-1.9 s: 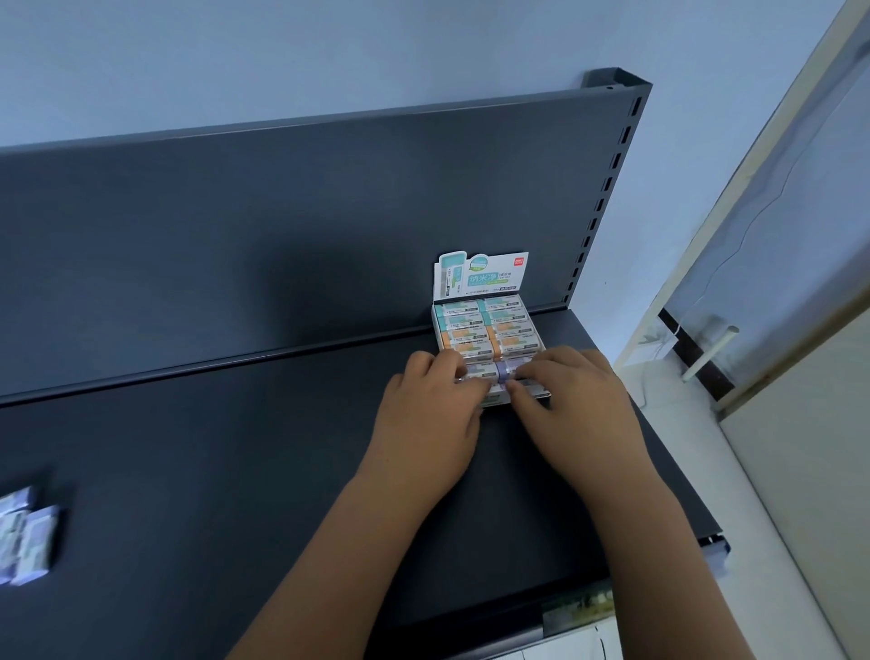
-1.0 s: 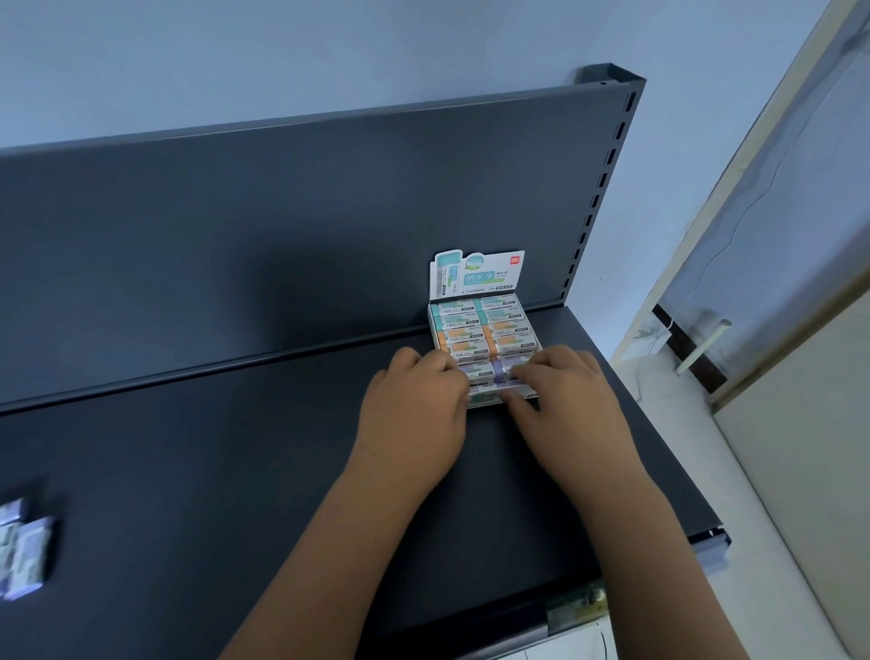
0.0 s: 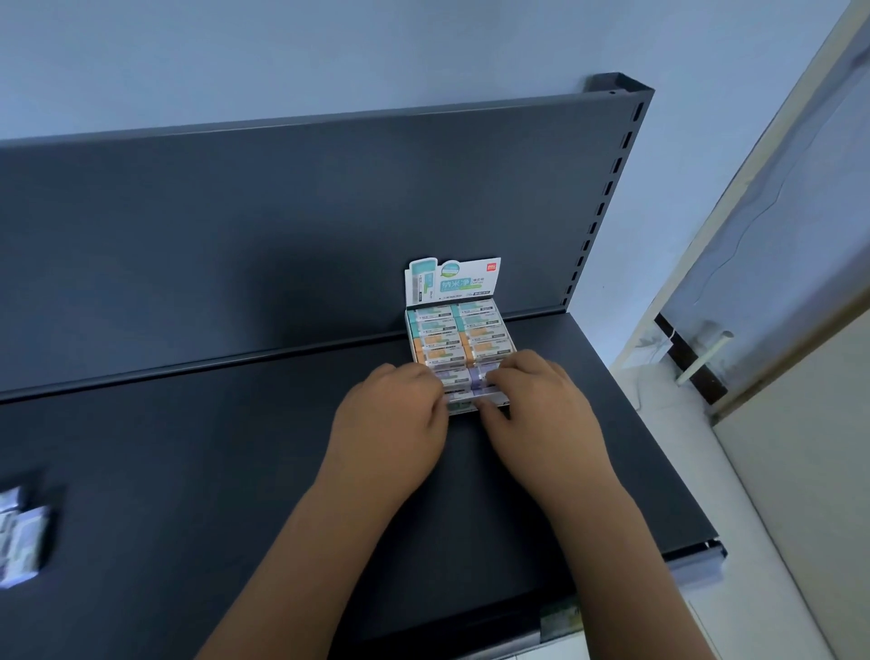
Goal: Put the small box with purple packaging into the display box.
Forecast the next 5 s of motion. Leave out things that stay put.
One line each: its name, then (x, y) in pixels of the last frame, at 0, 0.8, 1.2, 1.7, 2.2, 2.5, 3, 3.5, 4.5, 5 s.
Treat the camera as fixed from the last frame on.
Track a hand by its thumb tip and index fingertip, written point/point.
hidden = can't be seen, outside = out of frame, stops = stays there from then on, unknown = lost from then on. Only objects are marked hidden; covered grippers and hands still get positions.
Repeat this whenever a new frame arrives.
small purple eraser box: hidden outside outside outside outside outside outside outside (132, 480) (382, 410)
small purple eraser box: hidden outside outside outside outside outside outside outside (215, 467) (435, 390)
left hand: (436, 393)/(431, 410) (390, 401)/(364, 351) (145, 474)/(144, 414) outside outside outside outside outside (110, 498)/(131, 473) (387, 423)/(395, 404)
right hand: (489, 397)/(491, 394) (429, 375)/(444, 336) (174, 442)/(219, 377) outside outside outside outside outside (213, 492)/(198, 464) (449, 407)/(435, 381)

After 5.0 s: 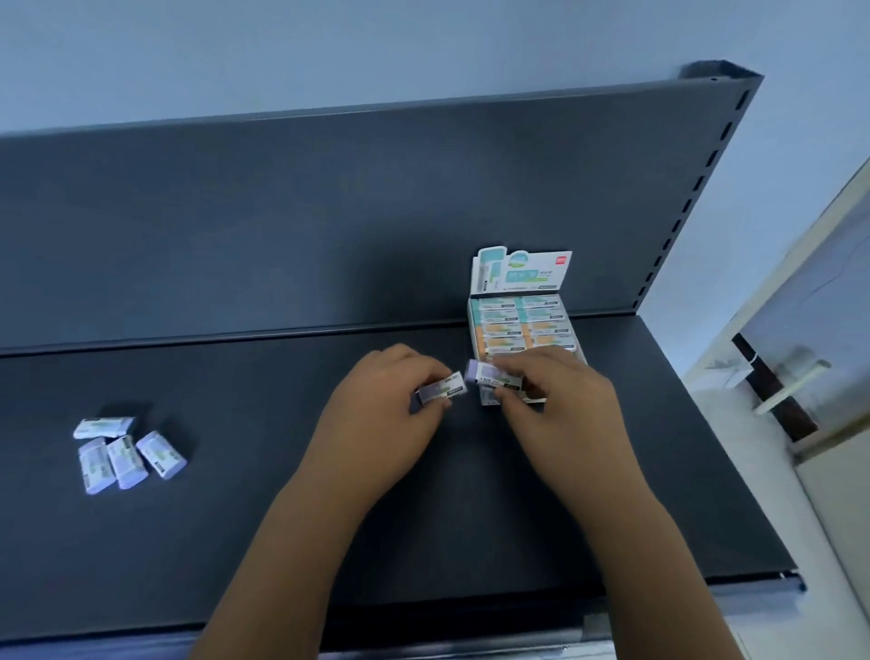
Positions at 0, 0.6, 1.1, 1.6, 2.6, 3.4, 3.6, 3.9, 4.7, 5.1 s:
small purple eraser box: (440, 389) (517, 372) (520, 377) (514, 374) hidden hidden hidden hidden hidden hidden
small purple eraser box: (493, 376) (568, 358) (566, 358) (579, 365) (560, 364) (559, 363) (548, 368) stops
left hand: (445, 401)/(454, 383) (527, 383)/(533, 356) (520, 397)/(541, 369) (544, 406)/(516, 386) (544, 422)/(545, 381) (540, 419)/(548, 383) (535, 410)/(546, 391) (538, 413)/(547, 389) (503, 400)/(509, 370) (488, 397)/(491, 391)
right hand: (507, 393)/(495, 365) (581, 377)/(573, 346) (581, 374)/(570, 345) (595, 377)/(578, 349) (588, 380)/(571, 343) (588, 380)/(569, 350) (571, 390)/(557, 395) (571, 384)/(566, 409) (555, 387)/(560, 402) (569, 395)/(562, 400)

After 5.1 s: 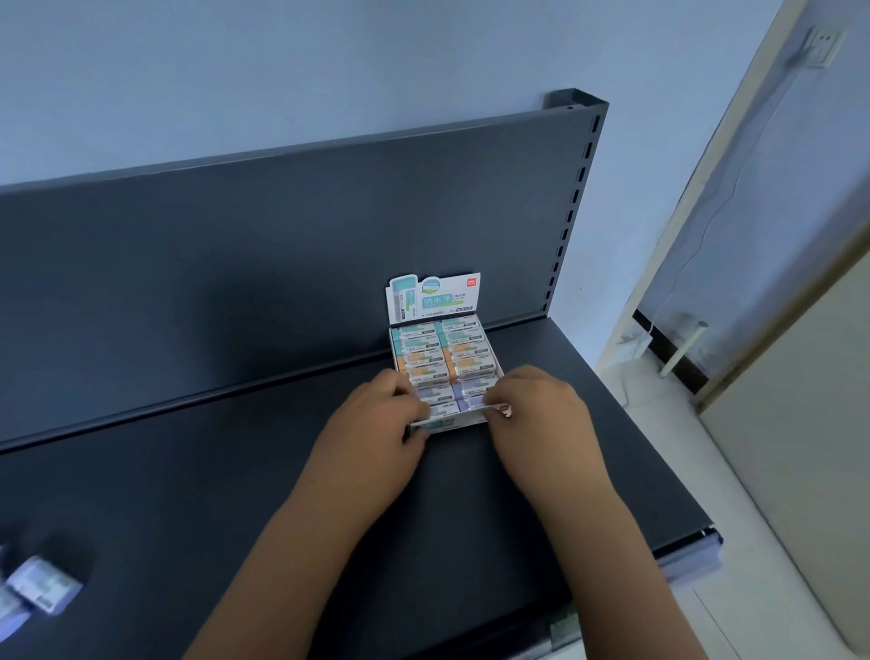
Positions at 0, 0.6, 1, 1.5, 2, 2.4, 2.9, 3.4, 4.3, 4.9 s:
left hand: (424, 427)/(426, 420) (421, 420)/(429, 412) (425, 420)/(419, 371) (253, 473)/(224, 433) outside outside outside outside outside outside
right hand: (500, 409)/(494, 415) (497, 404)/(490, 404) (468, 395)/(474, 352) (265, 461)/(293, 383) outside outside outside outside outside outside

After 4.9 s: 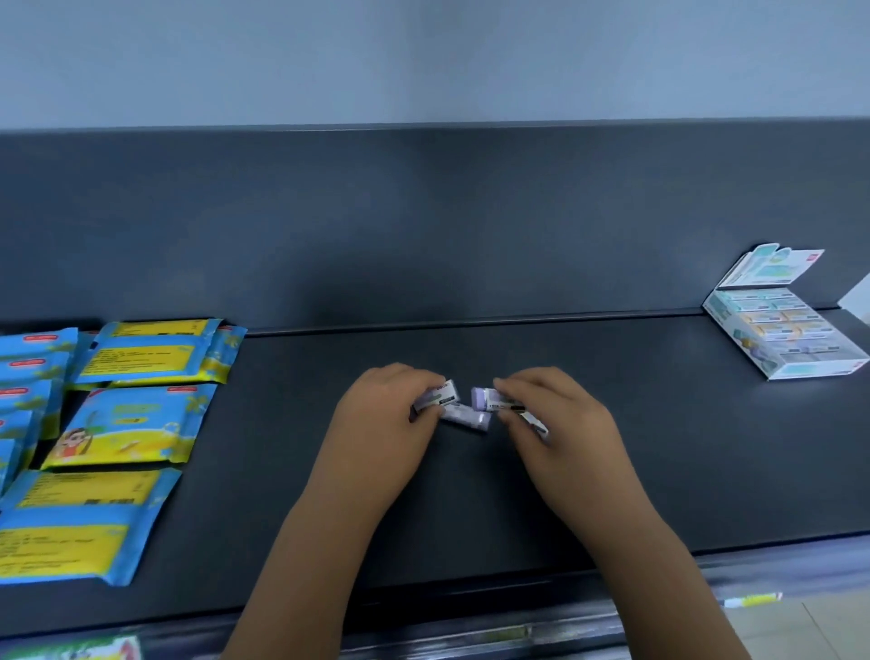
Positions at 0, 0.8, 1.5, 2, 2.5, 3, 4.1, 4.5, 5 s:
small purple eraser box: (435, 397) (754, 359) (755, 346) (749, 354) (764, 353) hidden hidden hidden hidden
small purple eraser box: (496, 400) (832, 349) (846, 349) (843, 340) (826, 342) (824, 341) (812, 342) (816, 341) hidden
left hand: (436, 409)/(447, 388) (811, 360)/(814, 336) (800, 349)/(804, 333) (775, 349)/(788, 343) (825, 353)/(798, 354) (869, 360)/(828, 341) (845, 373)/(817, 341) (840, 369)/(816, 338) (723, 352)/(678, 315)
right hand: (509, 413)/(500, 388) (856, 361)/(849, 337) outside/(863, 337) (868, 346)/(867, 332) (855, 347)/(843, 328) (860, 348)/(846, 332) (849, 343)/(842, 333) (854, 337)/(843, 329) (799, 336)/(793, 300)

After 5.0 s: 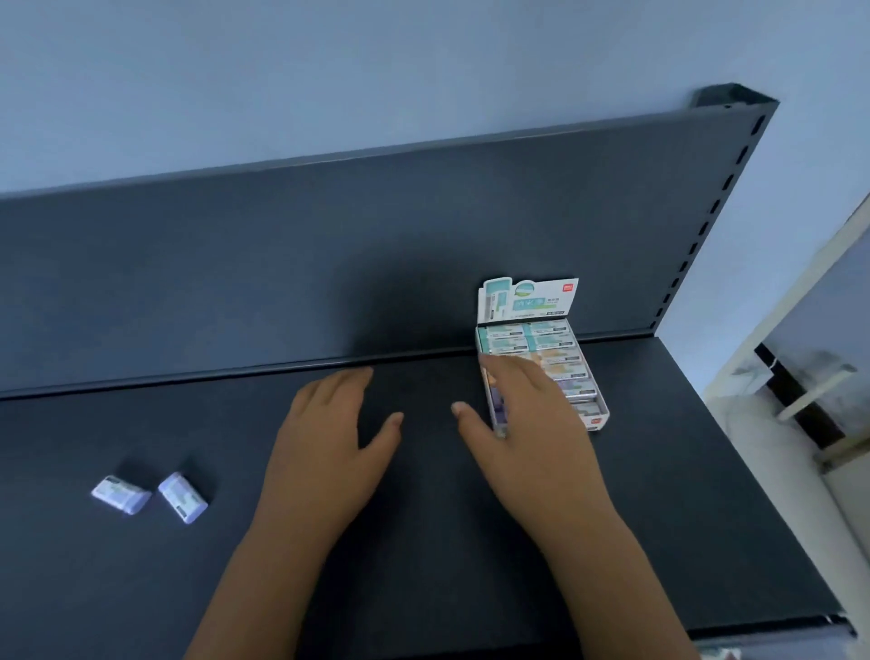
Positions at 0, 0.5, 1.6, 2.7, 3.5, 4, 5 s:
small purple eraser box: (121, 494) (121, 494) (28, 554) (8, 527) (269, 450) (507, 406) (530, 399)
small purple eraser box: (182, 497) (158, 492) (66, 523) (71, 520) (357, 467) (598, 409) (592, 395)
left hand: (397, 418)/(369, 372) (102, 482)/(115, 452) outside/(25, 532) outside (255, 471)/(262, 445) (513, 421)/(511, 391) (533, 432)/(549, 398)
right hand: (460, 403)/(481, 353) (146, 485)/(171, 450) (56, 536)/(24, 513) (47, 535)/(45, 529) (357, 489)/(343, 467) (599, 422)/(592, 396) (593, 406)/(584, 381)

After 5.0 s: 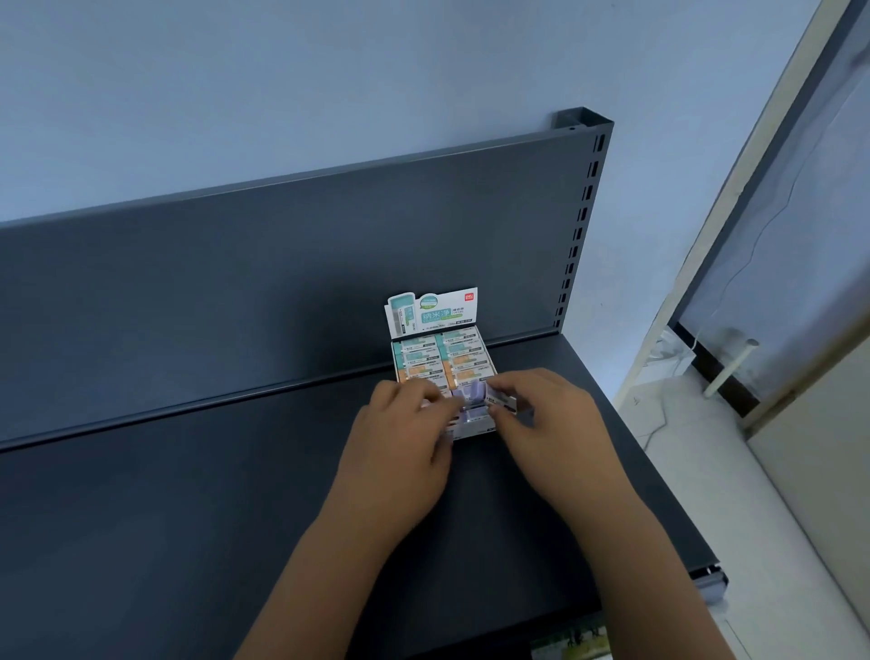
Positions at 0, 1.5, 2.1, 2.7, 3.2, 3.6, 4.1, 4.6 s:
small purple eraser box: (495, 396) (488, 415) (478, 409) (479, 409) (476, 407) (478, 410) (477, 415) (482, 409)
left hand: (443, 438)/(456, 404) (424, 431)/(438, 410) (451, 442)/(462, 412) (436, 428)/(449, 385) (435, 433)/(442, 424) (420, 440)/(438, 416) (436, 443)/(435, 419) (431, 443)/(434, 401)
right hand: (494, 406)/(485, 384) (480, 410)/(478, 410) (488, 415)/(477, 401) (459, 405)/(478, 399) (459, 407)/(482, 405) (463, 404)/(482, 409) (479, 417)/(479, 412) (488, 445)/(493, 357)

